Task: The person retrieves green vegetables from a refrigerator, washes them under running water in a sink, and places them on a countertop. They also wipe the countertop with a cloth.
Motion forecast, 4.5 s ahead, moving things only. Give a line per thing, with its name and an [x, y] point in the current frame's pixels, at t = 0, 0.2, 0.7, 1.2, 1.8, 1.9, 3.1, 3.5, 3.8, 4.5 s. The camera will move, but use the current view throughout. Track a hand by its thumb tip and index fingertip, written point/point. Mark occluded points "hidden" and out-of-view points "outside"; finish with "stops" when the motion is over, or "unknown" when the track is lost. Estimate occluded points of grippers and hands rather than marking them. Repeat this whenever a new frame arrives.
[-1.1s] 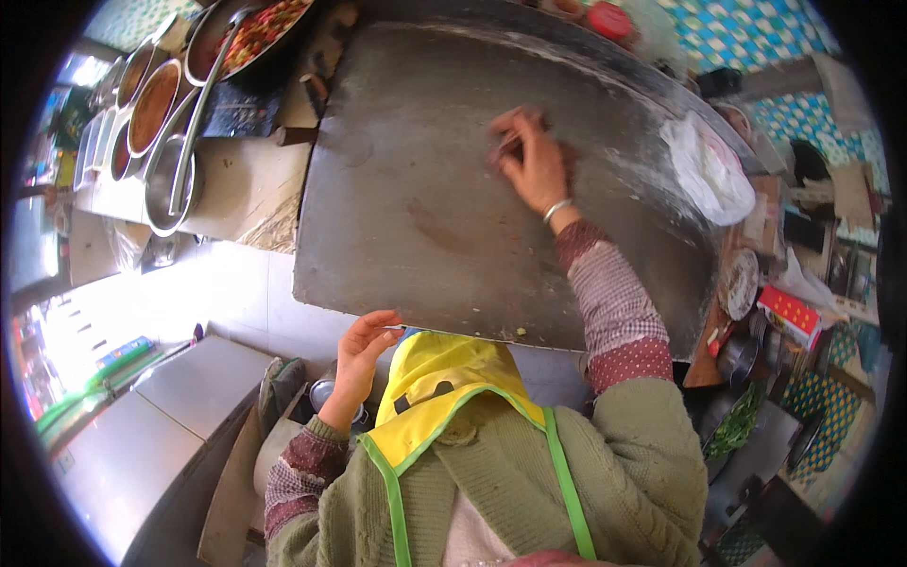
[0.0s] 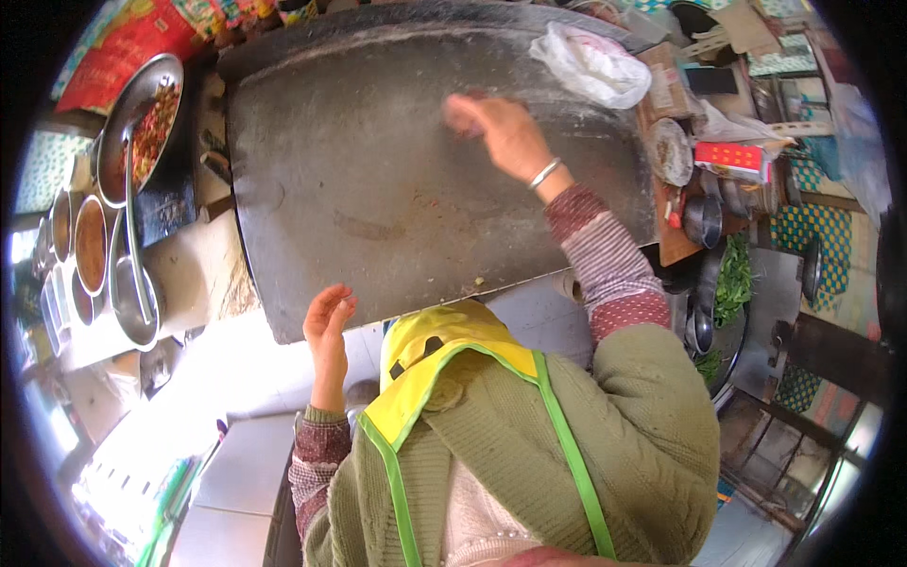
small brown wiping cloth: [465, 116] [488, 116] [439, 211] [454, 208] [607, 200] [601, 206] [536, 308] [391, 196] [336, 339] [560, 438]
left hand: [343, 305]/[339, 289] [357, 313]/[353, 298] [376, 313]/[373, 296] [384, 318]/[381, 302] [460, 309]/[473, 296] [459, 310]/[471, 298] [389, 354]/[393, 351] [368, 365]/[372, 362] [362, 377]/[366, 374] [544, 424]/[544, 421]
right hand: [475, 131]/[458, 116] [468, 148]/[464, 123] [468, 217]/[451, 206] [452, 239]/[448, 223] [598, 226]/[606, 209] [586, 234]/[595, 218] [552, 294]/[547, 293] [397, 224]/[393, 208] [352, 348]/[347, 347] [575, 439]/[572, 427]

